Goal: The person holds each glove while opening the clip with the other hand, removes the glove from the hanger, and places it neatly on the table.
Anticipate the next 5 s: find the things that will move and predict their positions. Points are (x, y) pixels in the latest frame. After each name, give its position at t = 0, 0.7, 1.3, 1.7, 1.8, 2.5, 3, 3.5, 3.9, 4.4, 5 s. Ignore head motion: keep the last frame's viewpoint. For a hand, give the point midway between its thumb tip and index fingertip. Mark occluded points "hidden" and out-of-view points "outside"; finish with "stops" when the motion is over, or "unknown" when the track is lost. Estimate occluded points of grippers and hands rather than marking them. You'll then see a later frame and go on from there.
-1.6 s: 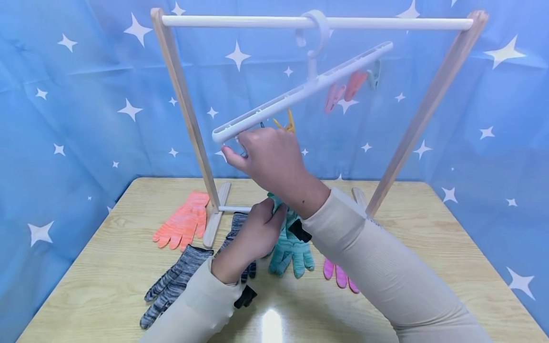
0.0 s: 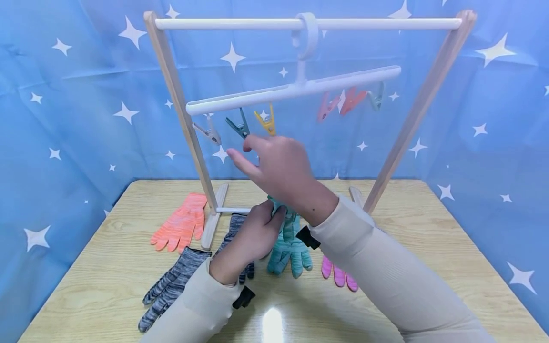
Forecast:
green knit glove: (282, 221) (282, 214) (280, 213) (279, 213) (278, 214) (277, 219) (277, 228) (282, 251) (285, 280) (281, 303) (281, 312)
left hand: (288, 214) (287, 214) (284, 213) (283, 212) (283, 212) (282, 212) (282, 218) (289, 236) (294, 262) (298, 264) (287, 282)
right hand: (243, 155) (304, 160) (343, 179) (377, 189) (383, 191) (382, 195) stops

